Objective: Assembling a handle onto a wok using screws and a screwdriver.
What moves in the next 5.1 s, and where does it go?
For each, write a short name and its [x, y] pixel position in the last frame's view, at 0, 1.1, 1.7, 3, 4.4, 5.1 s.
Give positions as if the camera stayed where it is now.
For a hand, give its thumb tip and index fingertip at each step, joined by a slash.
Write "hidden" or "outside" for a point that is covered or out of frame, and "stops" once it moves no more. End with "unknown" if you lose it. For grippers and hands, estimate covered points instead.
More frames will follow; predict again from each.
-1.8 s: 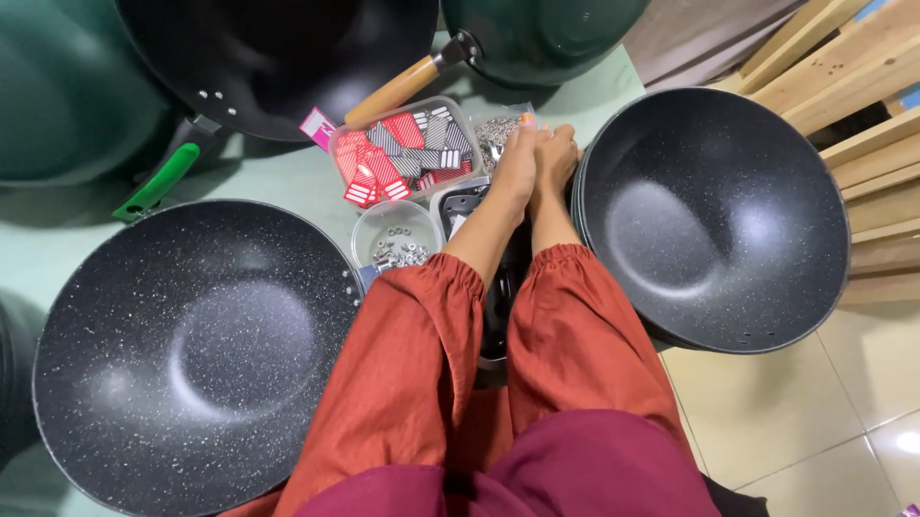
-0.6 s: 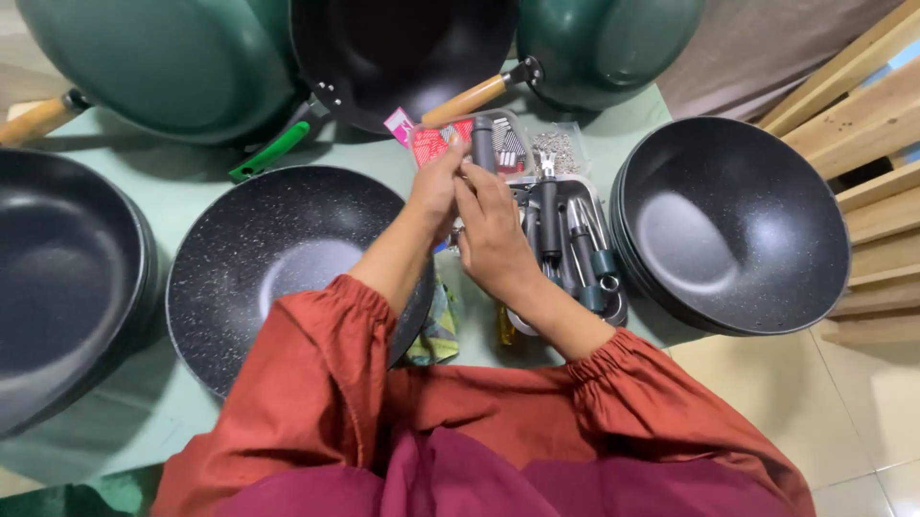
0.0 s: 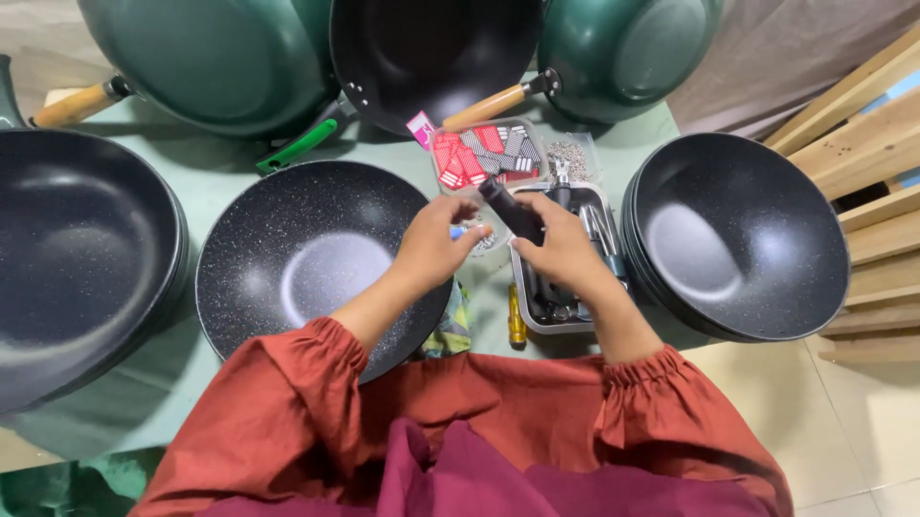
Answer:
black wok handle: [513, 211] [520, 240] [511, 242] [503, 253] stops
left hand: [485, 230]/[476, 210] [472, 271]/[470, 249] stops
right hand: [513, 243]/[512, 195] [523, 257]/[509, 232] [519, 256]/[501, 234] [523, 265]/[498, 245] stops

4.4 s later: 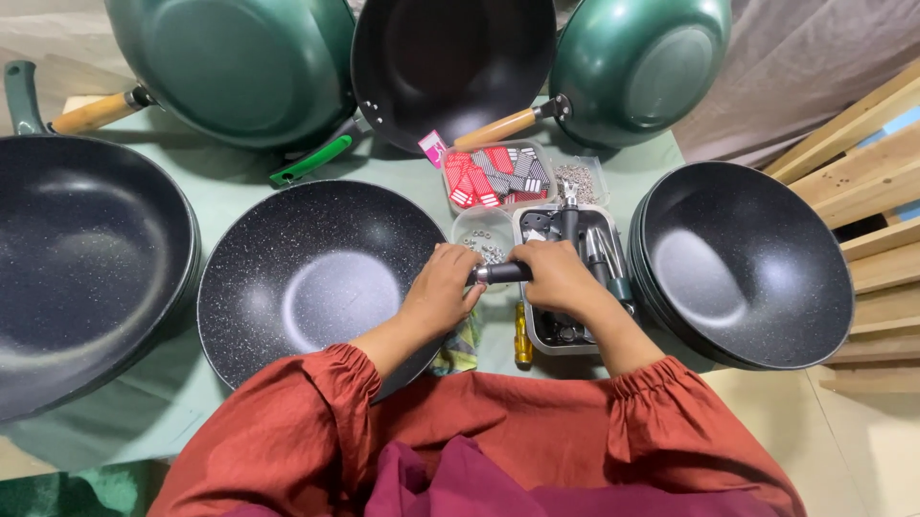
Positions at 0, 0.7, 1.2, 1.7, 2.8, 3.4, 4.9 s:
right hand: [533, 284]/[510, 263] [535, 287]/[507, 264] [540, 284]/[521, 261] [517, 287]/[513, 261] [525, 286]/[521, 260] [517, 286]/[512, 262] [510, 289]/[506, 265]

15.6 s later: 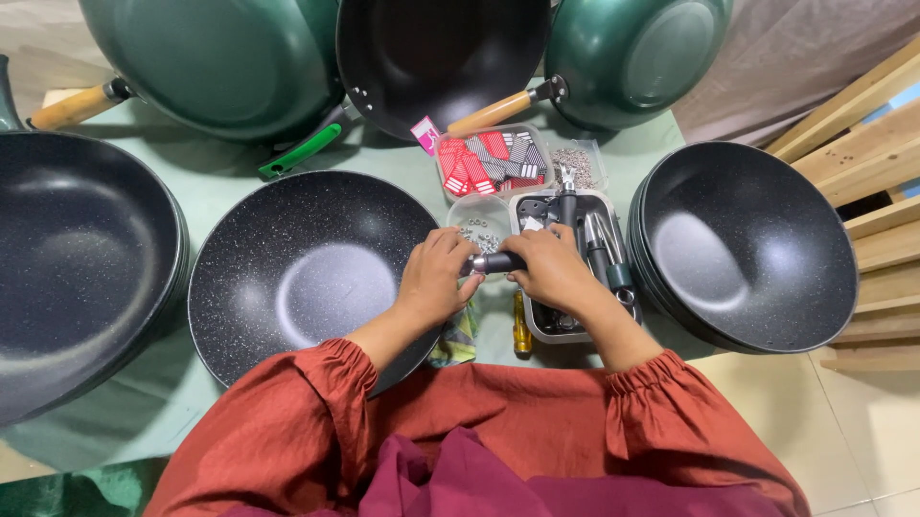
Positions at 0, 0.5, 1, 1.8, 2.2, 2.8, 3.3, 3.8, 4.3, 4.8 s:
black wok handle: [507, 261] [511, 258] [507, 262] [508, 262] [509, 260] [505, 262] [510, 260] [504, 262] [510, 256] [523, 249]
right hand: [509, 276]/[504, 252] [521, 274]/[511, 248] [510, 278]/[502, 253] [511, 277]/[503, 252] [515, 275]/[506, 250] [505, 277]/[499, 253] [516, 275]/[506, 249] [504, 277]/[498, 254] [514, 254]/[515, 235] [603, 218]/[587, 206]

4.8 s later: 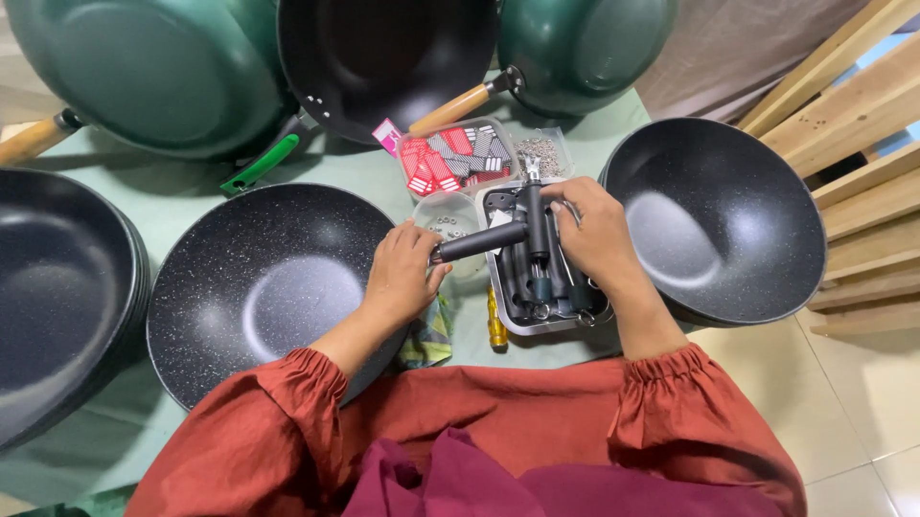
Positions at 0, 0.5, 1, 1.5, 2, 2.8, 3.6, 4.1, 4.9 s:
long bolt with dark green end cap: [579, 253] [579, 253] [566, 218] [568, 222] [566, 219] [577, 200] [380, 240] [342, 236] [275, 217]
left hand: [447, 266]/[438, 242] [481, 265]/[494, 247] [530, 253]/[541, 250] [525, 236]/[537, 240] [532, 238]/[543, 240] [546, 248]/[560, 253] [436, 283]/[429, 256] [392, 253]/[380, 234] [277, 207]/[257, 191]
right hand: [555, 204]/[538, 193] [591, 212]/[569, 203] [557, 249]/[553, 242] [548, 239]/[556, 240] [548, 241]/[556, 247] [573, 234]/[576, 229] [390, 269]/[377, 263] [394, 262]/[388, 247] [405, 259]/[404, 252]

